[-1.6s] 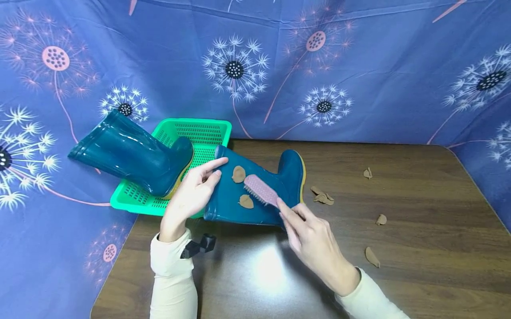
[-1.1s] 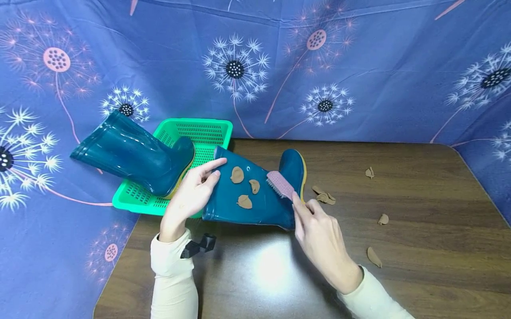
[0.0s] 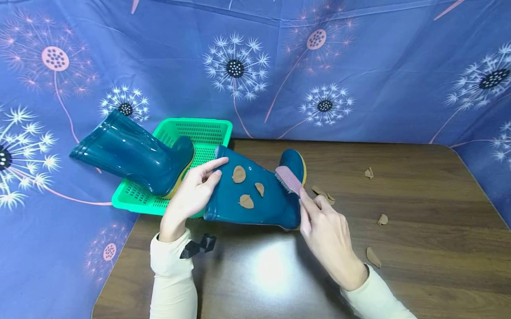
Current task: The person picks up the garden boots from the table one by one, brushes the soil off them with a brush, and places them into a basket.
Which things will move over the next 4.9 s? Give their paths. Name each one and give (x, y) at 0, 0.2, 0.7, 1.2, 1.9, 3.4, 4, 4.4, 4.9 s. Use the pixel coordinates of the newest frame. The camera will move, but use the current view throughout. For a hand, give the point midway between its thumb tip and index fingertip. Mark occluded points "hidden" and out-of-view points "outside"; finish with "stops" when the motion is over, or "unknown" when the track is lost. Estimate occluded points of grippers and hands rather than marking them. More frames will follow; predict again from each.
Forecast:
pink brush: (291, 183) (270, 193) (295, 196) (276, 195) (332, 202) (272, 205) (270, 206) (283, 200) (264, 207)
brown soil clump: (259, 189) (265, 190) (281, 193) (299, 196) (312, 206) stops
right hand: (300, 201) (296, 207) (306, 211) (297, 214) (336, 213) (287, 223) stops

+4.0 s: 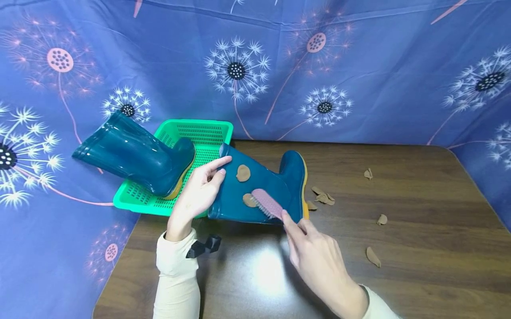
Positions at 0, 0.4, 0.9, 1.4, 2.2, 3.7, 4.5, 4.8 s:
pink brush: (271, 206) (283, 200) (265, 206) (280, 200) (265, 207) (273, 199) (261, 206) (259, 206)

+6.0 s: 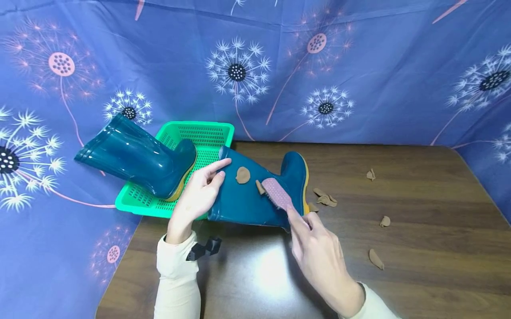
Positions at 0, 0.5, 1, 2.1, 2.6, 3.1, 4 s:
pink brush: (280, 197) (288, 198) (282, 201) (261, 175) (255, 181) (263, 176) (280, 178)
brown soil clump: (259, 187) (290, 176) (328, 212) stops
right hand: (290, 219) (303, 218) (293, 220) (275, 197) (274, 199) (276, 199) (286, 193)

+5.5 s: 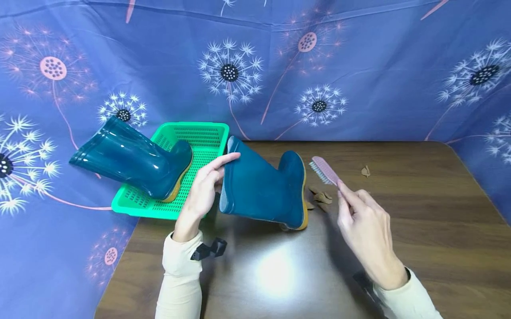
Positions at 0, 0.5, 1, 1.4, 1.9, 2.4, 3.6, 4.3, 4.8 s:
teal rubber boot: (265, 189) (285, 182) (298, 184) (309, 187) (281, 188) (265, 191) (249, 183) stops
pink brush: (327, 173) (371, 189) (377, 199) (378, 200) (372, 200) (340, 188) (265, 173) (256, 178) (264, 175)
brown soil clump: hidden hidden hidden (299, 174) (283, 177) (265, 174) (247, 173) stops
brown soil clump: hidden hidden hidden (310, 169) (292, 153) (268, 152) (238, 151) stops
left hand: (234, 161) (271, 163) (296, 165) (310, 149) (279, 138) (257, 138) (226, 136) (221, 138) (220, 138)
right hand: (347, 189) (392, 206) (398, 216) (400, 218) (393, 218) (359, 207) (278, 192) stops

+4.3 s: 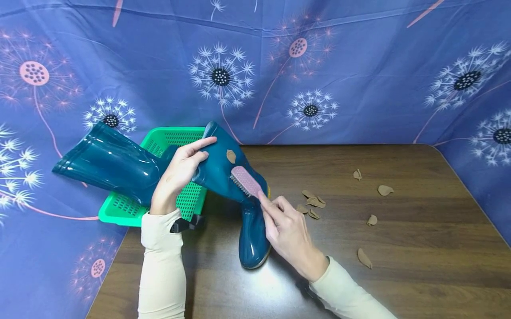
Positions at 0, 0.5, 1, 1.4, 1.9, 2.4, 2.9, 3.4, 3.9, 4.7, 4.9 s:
pink brush: (249, 183) (257, 180) (256, 184) (260, 183) (252, 185) (262, 177) (270, 174) (272, 180) (253, 161) (243, 163) (263, 166)
brown soil clump: (240, 179) (240, 179) (240, 179) (240, 179) (243, 178) (246, 177) (253, 184) hidden hidden hidden hidden
right hand: (268, 200) (269, 199) (270, 199) (270, 200) (271, 201) (273, 197) (283, 192) (287, 195) (268, 177) (262, 180) (266, 179)

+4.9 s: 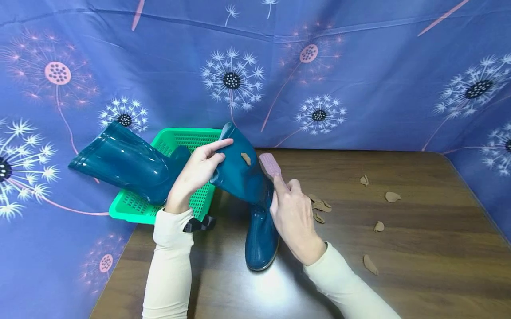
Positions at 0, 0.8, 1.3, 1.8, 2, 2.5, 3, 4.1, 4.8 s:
teal rubber boot: (252, 191) (253, 191) (255, 191) (257, 190) (258, 191) (263, 193) (266, 197) (248, 192) (252, 198)
pink brush: (272, 168) (259, 161) (279, 169) (303, 196) (320, 197) (356, 200) (359, 205) (354, 208) (358, 205)
brown soil clump: (246, 159) (258, 155) (265, 153) (318, 164) stops
left hand: (230, 145) (236, 144) (237, 144) (238, 141) (238, 145) (251, 156) (266, 154) (248, 145) (250, 159)
right hand: (275, 181) (275, 181) (286, 182) (318, 206) (338, 205) (375, 213) (382, 218) stops

